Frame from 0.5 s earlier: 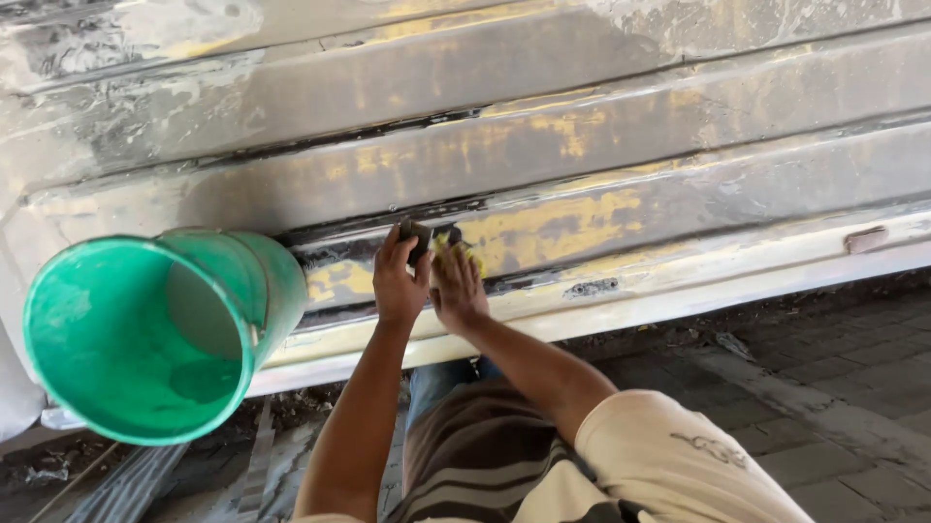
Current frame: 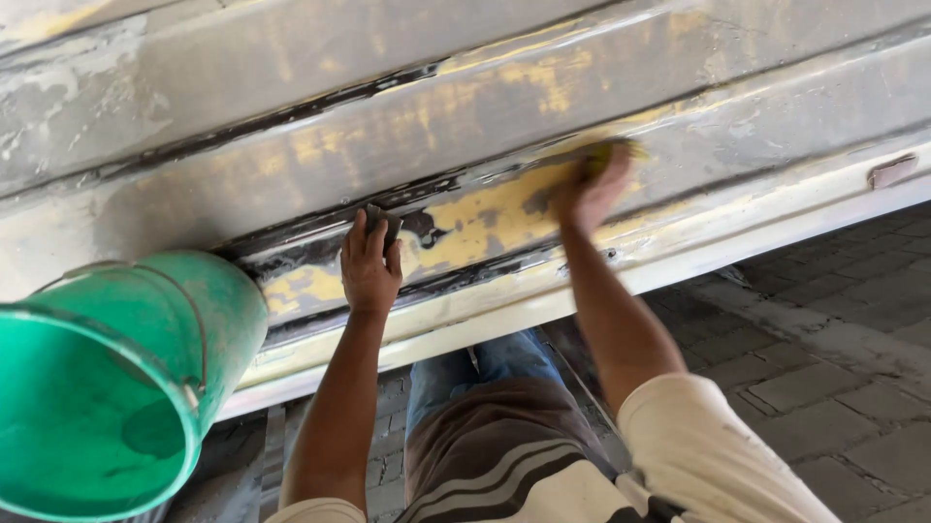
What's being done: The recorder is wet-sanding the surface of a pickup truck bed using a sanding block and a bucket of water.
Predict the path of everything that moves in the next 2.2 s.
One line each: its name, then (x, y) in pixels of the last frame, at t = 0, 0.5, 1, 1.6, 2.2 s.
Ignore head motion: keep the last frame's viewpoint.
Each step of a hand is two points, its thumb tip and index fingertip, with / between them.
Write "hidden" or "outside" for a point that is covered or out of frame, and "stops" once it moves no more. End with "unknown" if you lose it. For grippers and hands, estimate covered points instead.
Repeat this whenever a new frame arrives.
dark sanding block: (381, 228) (419, 205) (447, 197) (436, 204) (469, 237)
yellow cloth: (608, 161) (631, 168) (622, 166) stops
left hand: (396, 242)/(382, 222) (432, 213)/(428, 198) (443, 213)/(459, 197) (433, 217)/(447, 200) (460, 251)/(479, 237)
right hand: (582, 159)/(617, 141) (605, 179)/(629, 157) (592, 185)/(615, 161) (588, 186)/(610, 162) (587, 186)/(607, 162)

